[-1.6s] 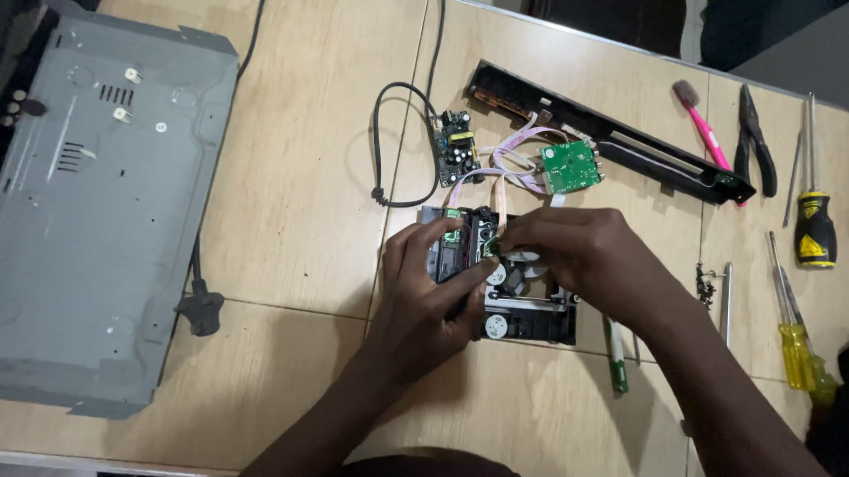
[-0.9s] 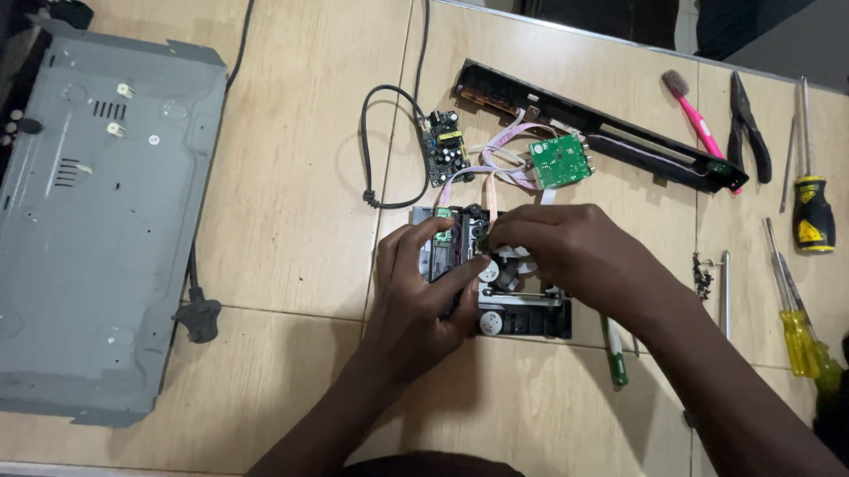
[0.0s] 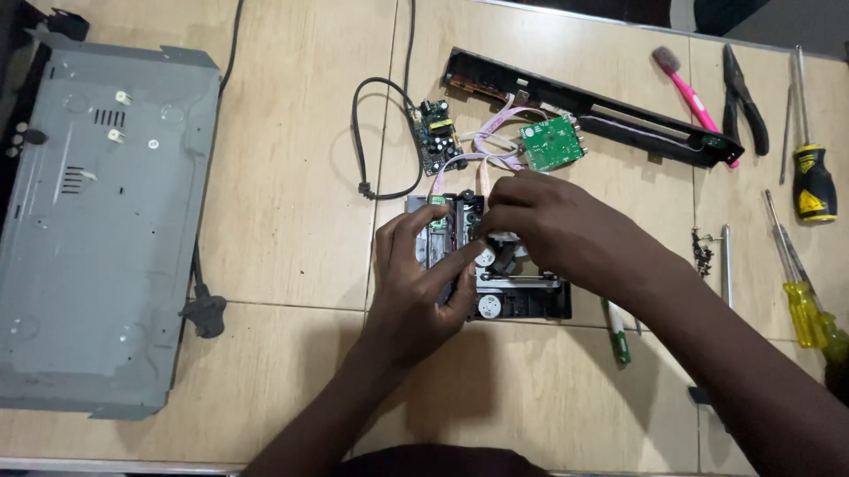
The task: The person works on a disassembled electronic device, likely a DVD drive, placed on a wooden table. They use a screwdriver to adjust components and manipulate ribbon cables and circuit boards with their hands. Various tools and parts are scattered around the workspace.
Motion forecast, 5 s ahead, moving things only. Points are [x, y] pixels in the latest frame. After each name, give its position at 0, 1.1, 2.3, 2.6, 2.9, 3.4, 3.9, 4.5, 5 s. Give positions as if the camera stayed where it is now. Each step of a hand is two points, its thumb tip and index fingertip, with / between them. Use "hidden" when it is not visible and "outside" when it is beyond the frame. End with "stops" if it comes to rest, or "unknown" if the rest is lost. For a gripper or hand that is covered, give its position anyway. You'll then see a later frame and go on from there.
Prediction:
right hand: [510, 218]/[492, 230] [516, 220]/[496, 222] [487, 234]/[485, 235] [509, 222]/[492, 213] [514, 218]/[494, 227] [520, 223]/[493, 228] [510, 216]/[489, 233] [498, 236]/[501, 243] [510, 224]/[499, 215]

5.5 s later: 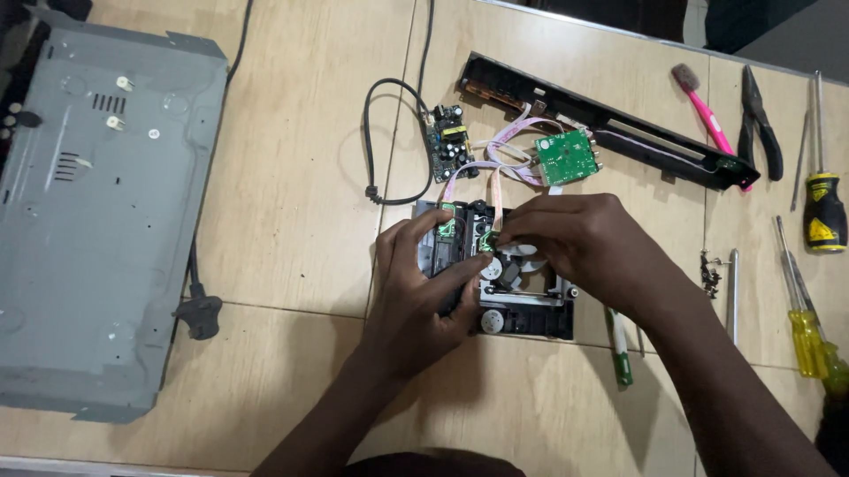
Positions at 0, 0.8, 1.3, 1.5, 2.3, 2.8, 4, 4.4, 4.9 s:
right hand: [524, 232]/[504, 236] [516, 241]/[498, 249] [498, 252]/[495, 249] [503, 251]/[495, 240] [501, 250]/[491, 250] [519, 239]/[516, 223] [516, 235]/[509, 228] [508, 253]/[511, 250] [496, 248]/[492, 244]

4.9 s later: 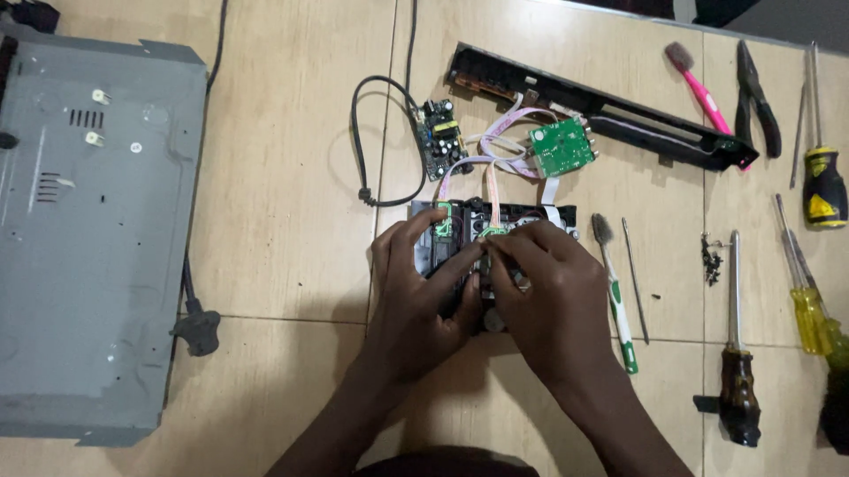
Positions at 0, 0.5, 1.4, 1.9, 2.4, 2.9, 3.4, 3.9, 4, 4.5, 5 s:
small metal razor blade: [502, 246] [502, 248] [487, 241] [494, 244] [494, 242] [491, 243] [506, 245] [532, 277] [526, 282] [517, 276] [499, 242]
left hand: [472, 276]/[485, 244] [470, 275]/[478, 234] [468, 277]/[483, 260] [469, 279]/[485, 261] [474, 277]/[486, 261] [470, 281]/[485, 266] [474, 279]/[486, 261] [466, 286]/[503, 253] [467, 290]/[499, 253] [470, 289]/[496, 265] [483, 294]/[489, 257]
right hand: [494, 246]/[490, 243] [498, 247]/[497, 260] [508, 235]/[490, 243] [493, 245]/[491, 236] [514, 247]/[496, 236] [501, 242]/[495, 243] [503, 251]/[502, 244] [542, 290]/[540, 273] [532, 297]/[535, 272] [534, 278]/[519, 268] [507, 232]/[510, 235]

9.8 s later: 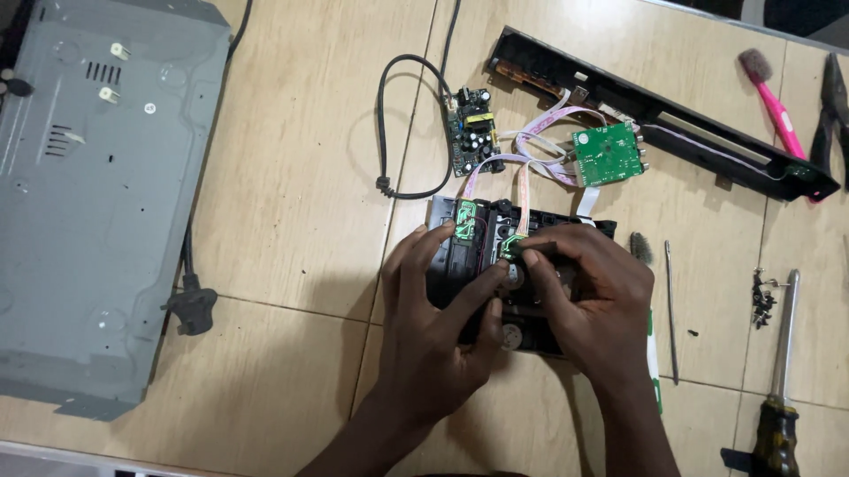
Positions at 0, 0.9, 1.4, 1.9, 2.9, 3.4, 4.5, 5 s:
small metal razor blade: [516, 250] [524, 266] [518, 264] [535, 251] [523, 242] [521, 242] [520, 241] [531, 249]
right hand: [530, 248]/[526, 247] [533, 262]/[535, 262] [533, 265]/[530, 283] [550, 253]/[555, 250] [535, 239]/[526, 234] [532, 239]/[524, 238] [535, 237]/[526, 233] [548, 251]/[539, 247]

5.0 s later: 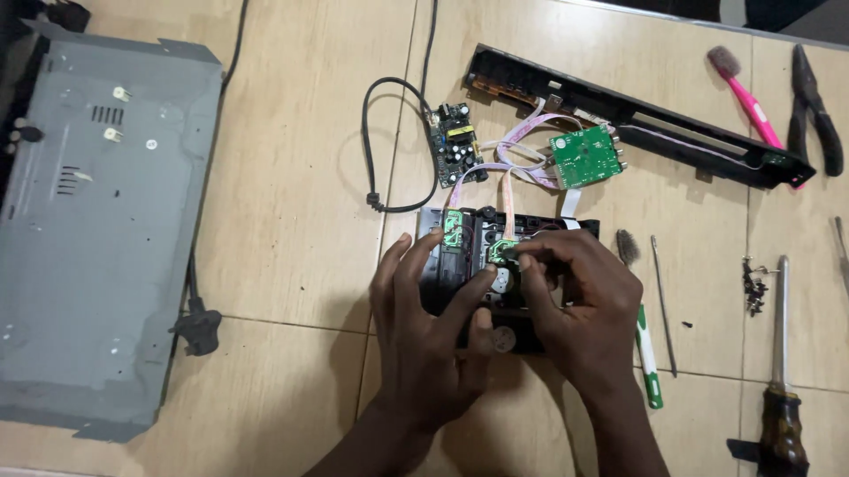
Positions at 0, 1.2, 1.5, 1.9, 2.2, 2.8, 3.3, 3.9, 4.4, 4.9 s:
left hand: [477, 313]/[493, 271] [496, 280]/[503, 245] [501, 273]/[502, 245] [492, 266]/[500, 236] [489, 263]/[500, 236] [490, 260]/[499, 236] [488, 264]/[501, 240] [497, 269]/[507, 249] stops
right hand: [528, 255]/[520, 252] [532, 260]/[537, 252] [525, 266]/[542, 263] [526, 263]/[529, 277] [522, 266]/[528, 287] [518, 261]/[521, 280] [521, 264]/[522, 284] [521, 259]/[524, 284] stops

